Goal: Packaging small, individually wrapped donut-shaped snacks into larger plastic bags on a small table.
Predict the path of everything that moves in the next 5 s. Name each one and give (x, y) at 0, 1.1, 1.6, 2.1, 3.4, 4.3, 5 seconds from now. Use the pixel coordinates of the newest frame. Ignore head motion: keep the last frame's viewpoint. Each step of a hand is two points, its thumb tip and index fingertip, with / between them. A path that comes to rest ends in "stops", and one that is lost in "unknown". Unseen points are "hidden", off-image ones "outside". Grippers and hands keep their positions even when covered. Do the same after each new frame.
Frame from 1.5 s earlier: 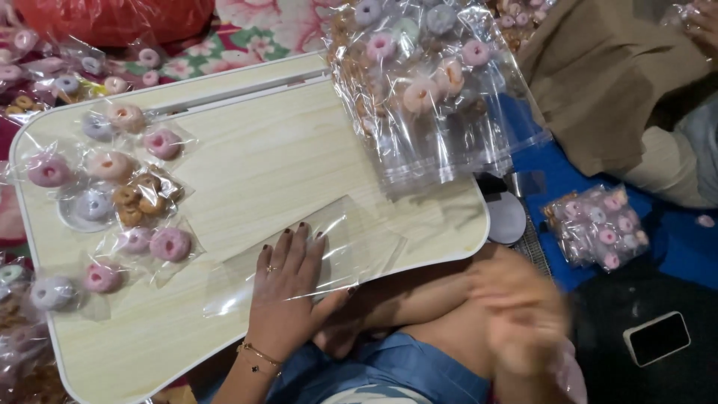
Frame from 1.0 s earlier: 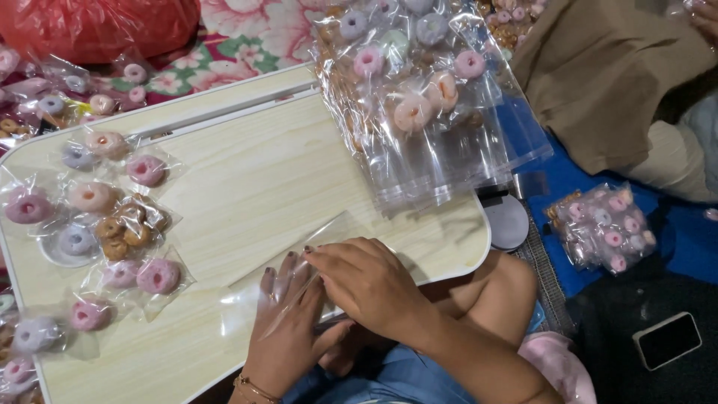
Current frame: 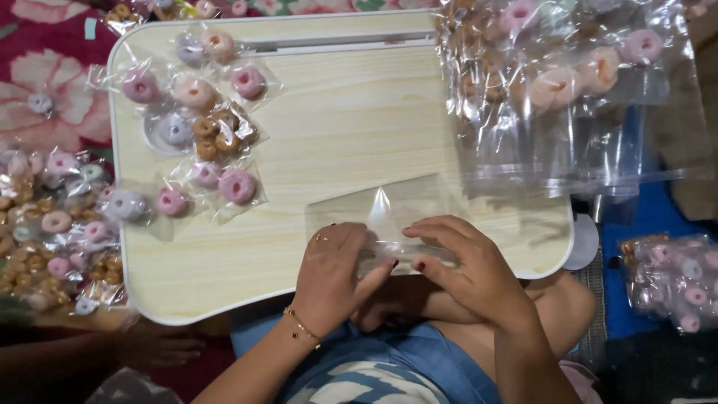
clear plastic bag: (384, 219) (427, 321) (428, 352) outside (413, 237) (388, 241) (415, 238)
left hand: (394, 264)/(373, 242) (447, 386)/(439, 351) (339, 301)/(326, 302) (409, 281)/(399, 268) (374, 291)/(381, 261) (338, 218)/(346, 209) (313, 239)/(306, 156)
right hand: (411, 261)/(407, 234) (455, 364)/(452, 339) (626, 392)/(641, 388) outside/(591, 401) (425, 193)/(429, 191) (445, 227)/(443, 227) (487, 250)/(485, 257)

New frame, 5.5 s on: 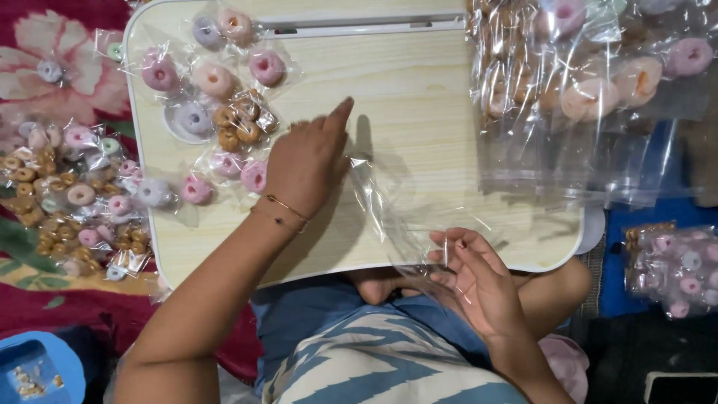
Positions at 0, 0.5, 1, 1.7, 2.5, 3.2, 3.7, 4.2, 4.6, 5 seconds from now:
clear plastic bag: (415, 230) (401, 200) (397, 192) (392, 173) (365, 201) (375, 196) (381, 180) (389, 180) (384, 185) (387, 180)
wrapped pink donut snack: (267, 67) (267, 67) (267, 67) (267, 67) (266, 67) (458, 298) (405, 255) (402, 210) (399, 206) (383, 154)
left hand: (335, 154)/(353, 107) (397, 224)/(387, 167) (377, 178)/(387, 142) (408, 244)/(401, 176) (399, 234)/(400, 197) (394, 231)/(402, 195) (401, 230)/(411, 199) (392, 237)/(397, 199) (395, 287)/(397, 310) (394, 288)/(392, 319)
right hand: (462, 249)/(452, 237) (494, 227)/(457, 212) (471, 214)/(428, 203) (478, 198)/(411, 176) (285, 86)/(265, 63) (474, 310)/(452, 285) (421, 286)/(409, 271) (395, 259)/(394, 225) (396, 252)/(382, 228) (378, 210)/(365, 179)

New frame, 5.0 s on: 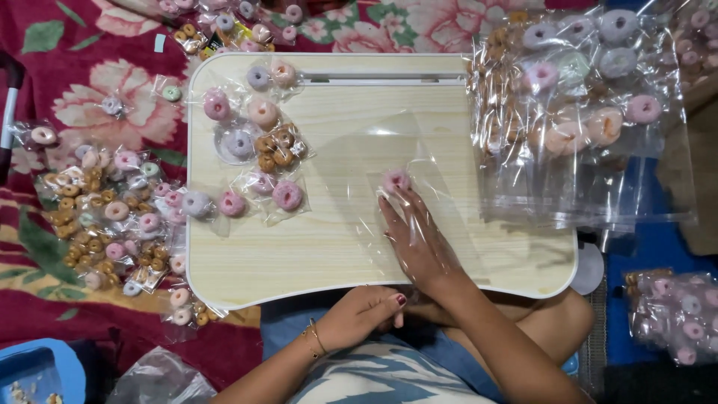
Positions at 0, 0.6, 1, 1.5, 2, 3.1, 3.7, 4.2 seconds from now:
clear plastic bag: (398, 204) (399, 218) (393, 211) (405, 220) (406, 201) (400, 191) stops
wrapped pink donut snack: (395, 181) (398, 147) (396, 141) (410, 145) (397, 124) stops
wrapped lavender donut snack: (197, 203) (197, 203) (197, 203) (197, 203) (197, 203) (193, 205) (424, 284) (454, 285)
left hand: (403, 296)/(401, 328) (364, 260)/(352, 238) (364, 230)/(349, 189) (413, 207)/(415, 157) (395, 174)/(402, 129) (200, 212)/(182, 201) (428, 302)/(427, 270) (444, 286)/(449, 272)
right hand: (390, 229)/(380, 198) (383, 193)/(383, 160) (375, 192)/(382, 154) (391, 213)/(398, 175) (460, 319)/(450, 290) (476, 285)/(467, 265) (436, 287)/(429, 261) (468, 289)/(460, 269)

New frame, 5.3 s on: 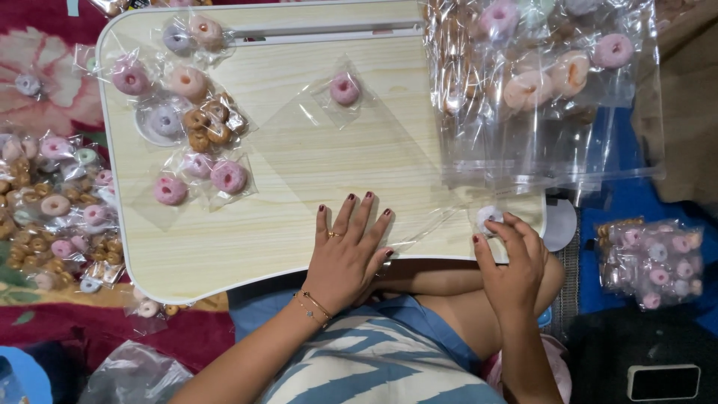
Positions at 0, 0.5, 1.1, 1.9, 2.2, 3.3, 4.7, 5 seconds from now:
clear plastic bag: (359, 163) (359, 163) (355, 167) (354, 169) (353, 170) (359, 170) (348, 184) (364, 200)
wrapped pink donut snack: (344, 89) (344, 89) (344, 89) (344, 89) (344, 89) (344, 89) (344, 89) (339, 126)
wrapped lavender donut snack: (489, 219) (485, 219) (477, 223) (463, 238) (462, 240) (397, 226) (315, 183) (337, 179)
left hand: (391, 250)/(390, 211) (386, 251)/(394, 218) (391, 258)/(377, 237) (386, 256)/(367, 244) (384, 255)/(367, 248) (407, 259)/(397, 256) (375, 270)/(382, 300) (373, 293)/(373, 316)
right hand: (476, 237)/(489, 222) (483, 238)/(487, 229) (485, 244)/(484, 241) (477, 260)/(476, 254) (475, 260)/(475, 255) (400, 250)/(397, 244) (327, 205)/(314, 181) (341, 200)/(333, 186)

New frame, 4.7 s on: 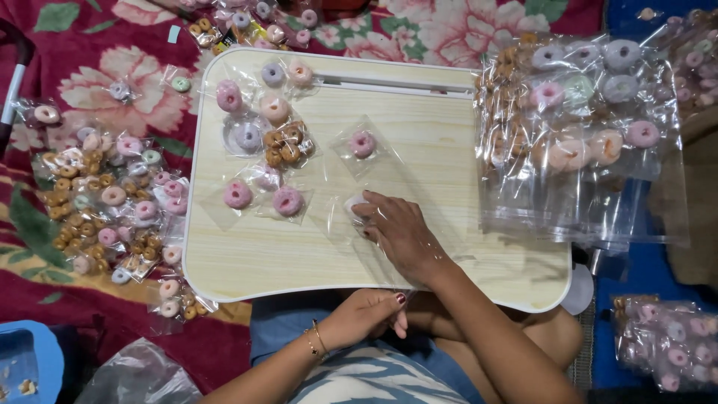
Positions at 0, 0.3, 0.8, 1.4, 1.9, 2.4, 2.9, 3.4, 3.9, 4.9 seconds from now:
clear plastic bag: (387, 213) (398, 230) (406, 264) (412, 253) (409, 246) (397, 230) (402, 222) (411, 228) (413, 233) (426, 209)
wrapped pink donut snack: (362, 144) (384, 162) (397, 195) (406, 190) (417, 150) stops
wrapped lavender donut snack: (358, 208) (378, 207) (380, 251) (371, 213) (376, 209) (370, 202) (376, 196) (370, 184) (394, 160) (394, 160)
left hand: (404, 296)/(406, 325) (404, 314)/(399, 338) (346, 215)/(348, 194) (364, 228)/(356, 201) (354, 222)/(342, 183) (354, 241)/(352, 205) (354, 239)/(358, 209) (356, 239)/(360, 207) (364, 235)/(371, 202) (379, 238)/(391, 219)
right hand: (367, 229)/(358, 205) (381, 226)/(375, 212) (400, 263)/(390, 262) (387, 256)/(375, 231) (385, 254)/(376, 231) (383, 251)/(368, 220) (384, 243)/(391, 199) (377, 239)/(369, 209) (383, 240)/(375, 211) unknown

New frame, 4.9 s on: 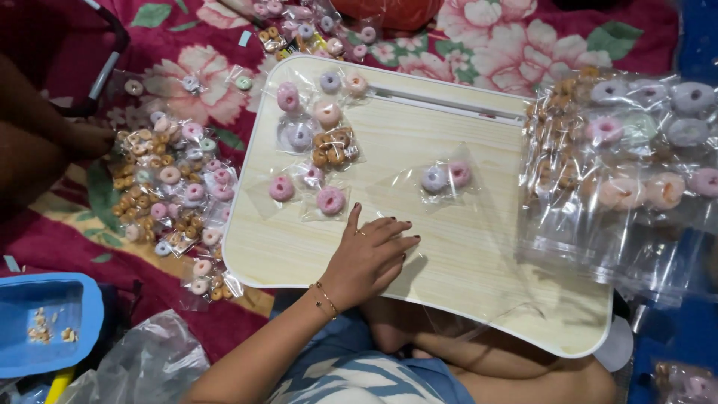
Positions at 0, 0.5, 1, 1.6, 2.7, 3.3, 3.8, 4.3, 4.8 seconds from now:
clear plastic bag: (454, 236) (447, 235) (447, 235) (447, 235) (443, 240) (442, 236) (442, 232) stops
wrapped pink donut snack: (280, 187) (280, 187) (274, 188) (276, 207) hidden (526, 375) (517, 349) (465, 294) (440, 274)
left hand: (403, 258)/(418, 241) (387, 267)/(399, 256) (280, 180)/(276, 161) (289, 221)/(273, 192) (448, 332)/(453, 311) (449, 315)/(447, 307) (446, 309)/(442, 309) (450, 316)/(452, 313) (421, 345)/(405, 351)

